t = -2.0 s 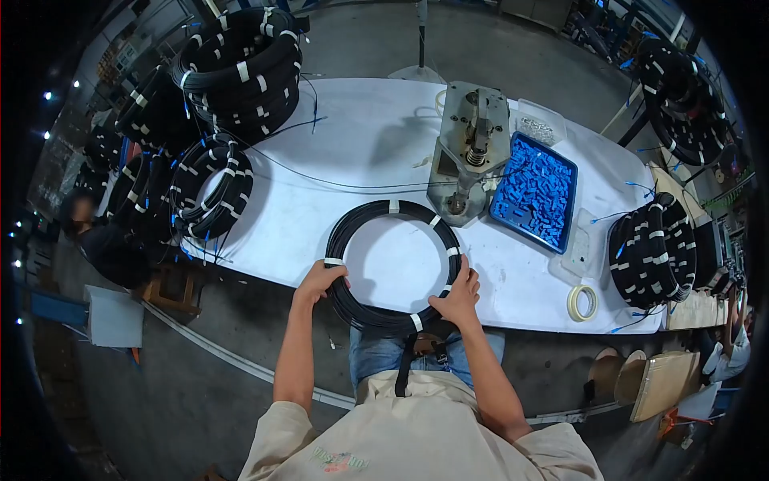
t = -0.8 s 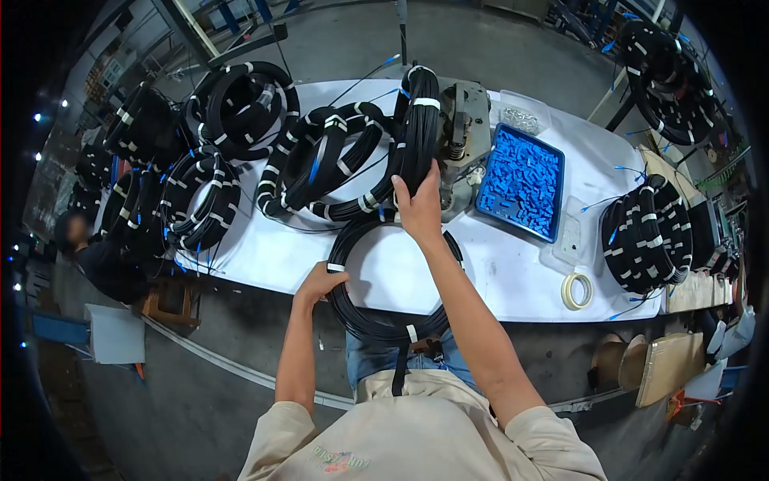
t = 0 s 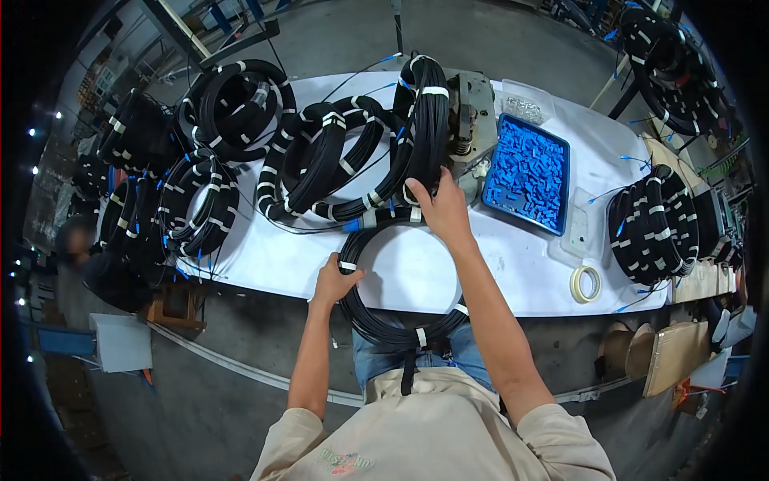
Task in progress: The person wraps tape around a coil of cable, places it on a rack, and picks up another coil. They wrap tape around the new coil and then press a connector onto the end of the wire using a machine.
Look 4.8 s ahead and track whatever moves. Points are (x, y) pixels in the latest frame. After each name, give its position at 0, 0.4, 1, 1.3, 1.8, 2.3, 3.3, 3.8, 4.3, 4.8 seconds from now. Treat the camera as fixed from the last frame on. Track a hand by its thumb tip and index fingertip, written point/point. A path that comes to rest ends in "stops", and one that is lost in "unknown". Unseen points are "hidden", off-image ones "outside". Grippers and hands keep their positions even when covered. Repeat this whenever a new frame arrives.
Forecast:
black cable coil with white tape: (404, 280) (410, 280) (443, 282) (445, 283) (442, 283) (445, 286) (434, 298) (436, 297) (442, 287) (441, 288)
left hand: (360, 273)/(342, 263) (364, 277)/(348, 255) (410, 252)/(399, 226) (407, 265)/(393, 230) (394, 302)/(336, 295) (396, 272)/(381, 246) (421, 249)/(417, 224) (415, 227)/(418, 223) (434, 217)/(440, 214) (441, 225)/(438, 215)
right hand: (410, 182)/(436, 167) (439, 234)/(449, 214) (498, 264)/(504, 239) (480, 245)/(483, 222) (482, 242)/(484, 222) (475, 243)/(489, 232) (466, 263)/(474, 234) (444, 250)/(458, 223) (457, 248)/(462, 220) (459, 244)/(457, 219)

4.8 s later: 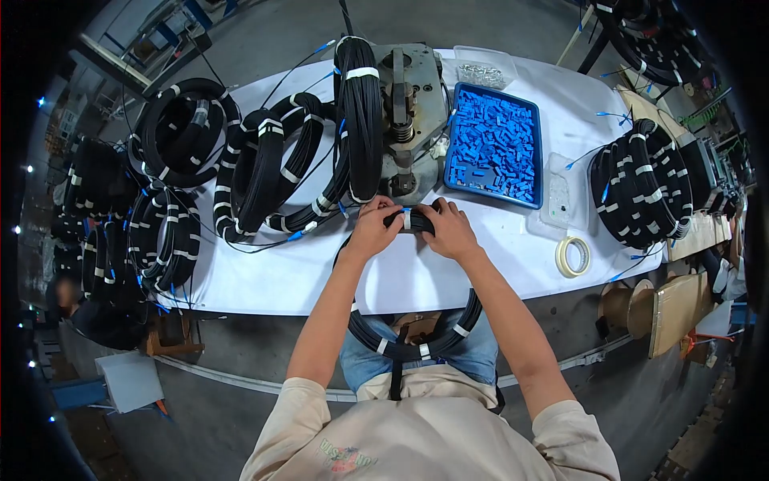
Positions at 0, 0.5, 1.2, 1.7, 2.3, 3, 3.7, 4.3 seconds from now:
thick bundle of taped black cable coils: (359, 118) (359, 118) (359, 118) (359, 118) (359, 118) (354, 106) (318, 98) (316, 101)
left hand: (400, 218)/(397, 208) (399, 234)/(390, 206) (400, 228)/(389, 206) (391, 232)/(380, 205) (363, 225)/(354, 209) (326, 218)/(300, 181) (301, 219)/(284, 182) (262, 203)/(248, 187)
right hand: (424, 235)/(419, 208) (426, 236)/(422, 210) (426, 231)/(429, 205) (420, 230)/(428, 205) (400, 203)/(412, 191) (342, 168)/(353, 161) (305, 146)/(327, 134) (299, 154)/(329, 138)

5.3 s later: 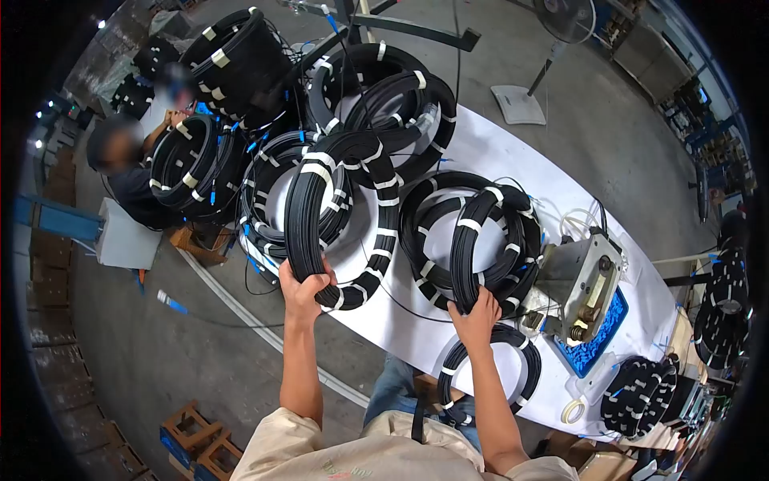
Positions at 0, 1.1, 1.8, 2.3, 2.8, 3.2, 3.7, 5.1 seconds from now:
thick bundle of taped black cable coils: (493, 250) (490, 248) (490, 248) (495, 254) (495, 234) (472, 209) (462, 219) (256, 178)
bundle of black cable coils with many tape bands: (342, 220) (284, 182) (285, 186) (285, 186) (285, 186) (285, 186) (285, 186) hidden
left hand: (321, 279)/(321, 254) (259, 228)/(253, 228) (370, 256)/(358, 241) (486, 247)/(478, 236) (461, 253)/(457, 236) (422, 234)/(415, 228) (423, 223)/(413, 226) (222, 229)/(222, 227)
right hand: (453, 306)/(481, 287) (314, 180)/(335, 172) (460, 256)/(460, 261) (501, 296)/(498, 298) (510, 293)/(521, 291) (513, 242)/(534, 240) (502, 231)/(507, 233) (305, 164)/(310, 148)

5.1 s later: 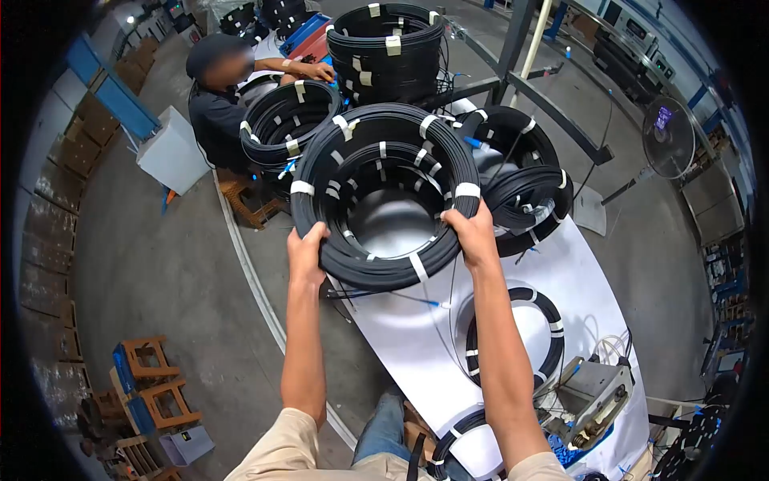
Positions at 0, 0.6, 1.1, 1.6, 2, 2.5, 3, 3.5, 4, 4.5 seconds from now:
thin black cable coil with white tape: (515, 344) (515, 344) (513, 342) (487, 312) (491, 313) (489, 312) (500, 316) (485, 311) stops
left hand: (323, 227)/(322, 224) (334, 270)/(314, 266) (480, 346)/(456, 321) (447, 322)/(435, 308) (454, 305)/(432, 290) (466, 305)/(467, 280) (468, 323)/(471, 301) (451, 328)/(435, 310) (463, 345)/(434, 325) (467, 365)/(440, 343)
right hand: (447, 212)/(455, 197) (513, 335)/(518, 332) (523, 376)/(540, 379) (513, 343)/(530, 340) (516, 340)/(528, 337) (528, 323)/(543, 308) (540, 354)/(560, 351) (525, 376)/(541, 375) (527, 401)/(540, 397) (532, 375)/(537, 374)

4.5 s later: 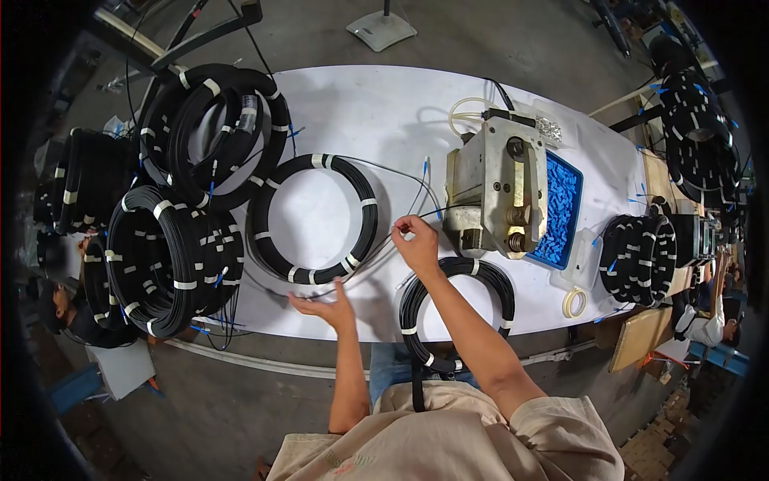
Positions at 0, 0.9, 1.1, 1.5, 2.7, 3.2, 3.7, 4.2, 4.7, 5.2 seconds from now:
left hand: (335, 280)/(287, 293) (361, 278)/(344, 261) (362, 280)/(353, 265) (305, 257)/(300, 248) (314, 203)/(305, 191) (340, 241)/(335, 242) (353, 223)/(345, 210) (427, 270)/(420, 253) (445, 283)/(436, 264) (442, 301)/(436, 283)
right hand: (395, 229)/(399, 223) (372, 235)/(366, 234) (351, 244)/(349, 244) (309, 219)/(306, 211) (321, 223)/(320, 220) (369, 216)/(367, 207) (390, 233)/(390, 222) (464, 259)/(463, 255) (491, 289)/(503, 271) (492, 284)/(495, 270)

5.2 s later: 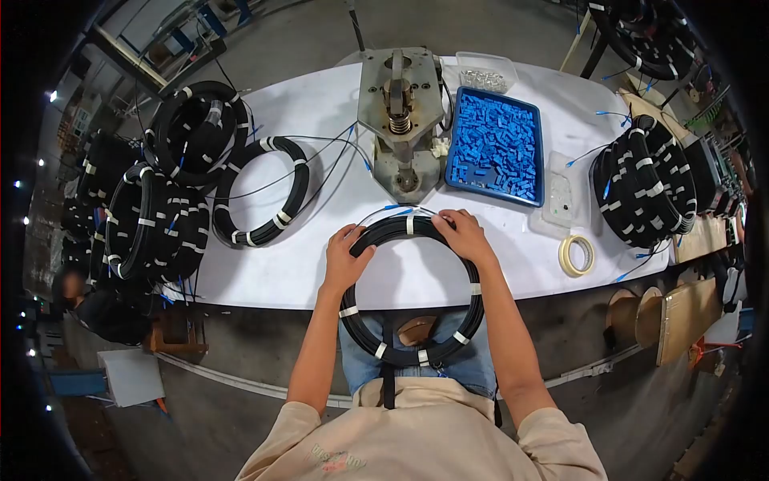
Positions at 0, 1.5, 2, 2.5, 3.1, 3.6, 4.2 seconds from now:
black cable coil with white tape: (411, 290) (409, 288) (413, 291) (398, 271) (397, 267) stops
left hand: (372, 248)/(363, 228) (383, 218)/(387, 214) (351, 190)/(341, 187) (385, 198)/(385, 196) (394, 195)/(390, 189) (400, 198)/(398, 193) (371, 191)/(369, 192)
right hand: (432, 222)/(441, 214) (423, 205)/(428, 180) (394, 244)/(408, 211) (399, 220)/(414, 201) (410, 204)/(416, 201) (416, 197)/(421, 199) (427, 185)/(428, 187)

